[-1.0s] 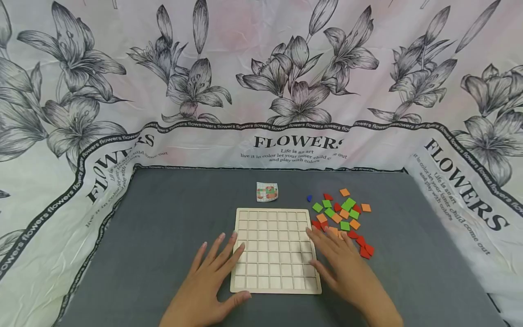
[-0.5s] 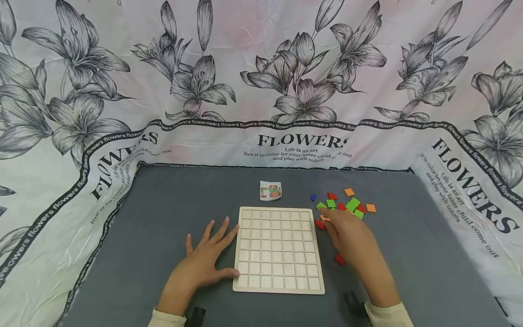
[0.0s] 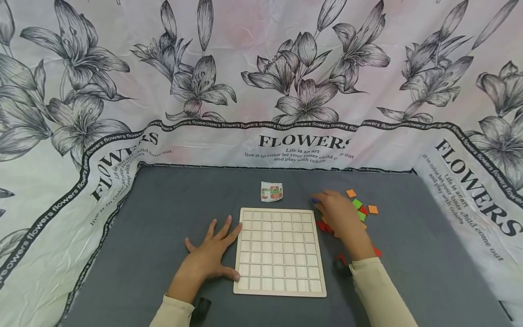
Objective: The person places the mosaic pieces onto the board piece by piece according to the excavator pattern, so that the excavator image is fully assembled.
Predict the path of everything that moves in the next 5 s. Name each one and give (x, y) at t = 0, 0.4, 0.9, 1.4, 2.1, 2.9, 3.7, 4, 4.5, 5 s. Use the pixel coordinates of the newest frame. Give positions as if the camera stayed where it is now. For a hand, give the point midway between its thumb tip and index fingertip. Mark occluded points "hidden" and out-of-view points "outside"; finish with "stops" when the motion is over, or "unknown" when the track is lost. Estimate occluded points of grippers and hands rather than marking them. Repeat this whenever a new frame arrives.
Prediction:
small blue semicircle piece: (315, 200) (313, 197) (312, 208) (312, 220) (310, 234) stops
right hand: (317, 203) (316, 199) (315, 200) (314, 222) (312, 235) (311, 237) (347, 218) (364, 224) (362, 228) (364, 229)

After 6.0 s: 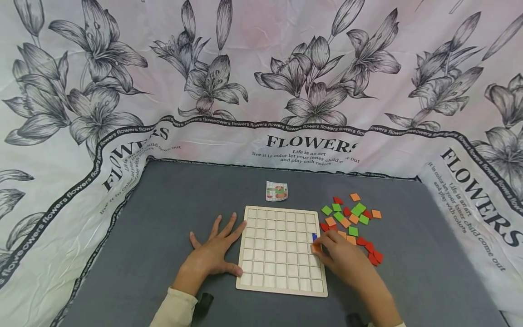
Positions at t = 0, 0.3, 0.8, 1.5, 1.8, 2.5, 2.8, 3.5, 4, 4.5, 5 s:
green square tile: (339, 216) (339, 216) (339, 216) (339, 216) (339, 216) (337, 216) (337, 215) (308, 229) (302, 236) stops
right hand: (318, 250) (317, 250) (316, 251) (328, 234) (337, 224) (339, 217) (339, 215) (311, 229) (304, 236) stops

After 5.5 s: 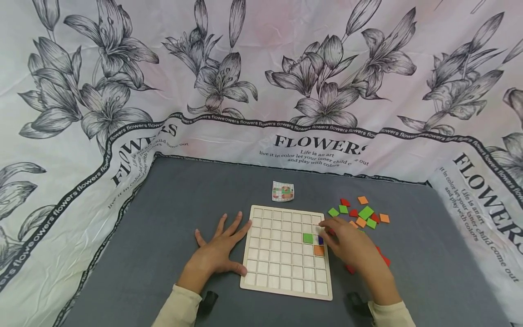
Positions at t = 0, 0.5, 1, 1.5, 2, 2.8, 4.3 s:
green square tile: (360, 234) (359, 234) (359, 233) (358, 233) (359, 234) (316, 245) (308, 248)
right hand: (323, 230) (354, 225) (364, 235) (359, 234) (358, 234) (317, 247) (309, 252)

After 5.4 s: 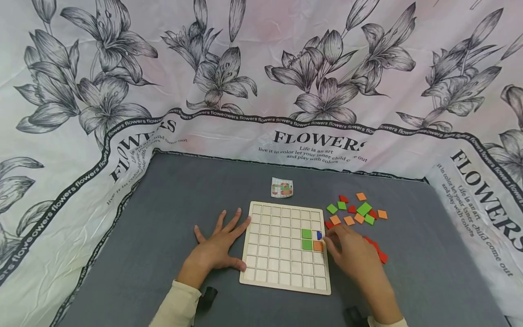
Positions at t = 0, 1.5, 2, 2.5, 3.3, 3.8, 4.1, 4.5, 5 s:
green square tile: (369, 219) (369, 218) (369, 220) (342, 219) (302, 237) (297, 242) stops
right hand: (329, 238) (373, 220) (372, 223) (345, 220) (304, 238) (298, 243) (298, 244) (298, 244) (303, 240)

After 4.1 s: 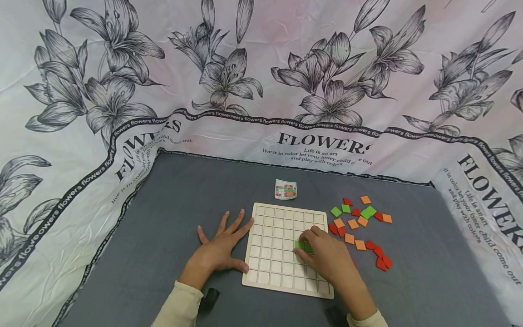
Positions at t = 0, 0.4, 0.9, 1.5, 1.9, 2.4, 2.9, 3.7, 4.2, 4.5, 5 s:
green square tile: (367, 213) (367, 213) (367, 213) (367, 213) (367, 213) (367, 213) (366, 212) (365, 213) (366, 215) (365, 215) (344, 221)
right hand: (301, 247) (302, 246) (306, 243) (321, 237) (339, 228) (364, 219) (369, 217) (369, 217) (368, 221) (368, 220) (347, 223)

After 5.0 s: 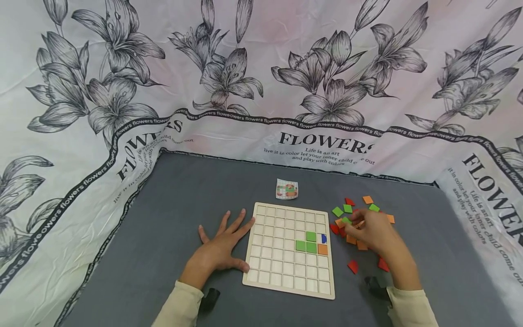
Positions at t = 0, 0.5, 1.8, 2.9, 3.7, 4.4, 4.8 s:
green square tile: (346, 221) (315, 228) (290, 242) stops
right hand: (349, 223) (319, 230) (292, 245) (291, 245) (310, 230) (336, 216) (341, 214)

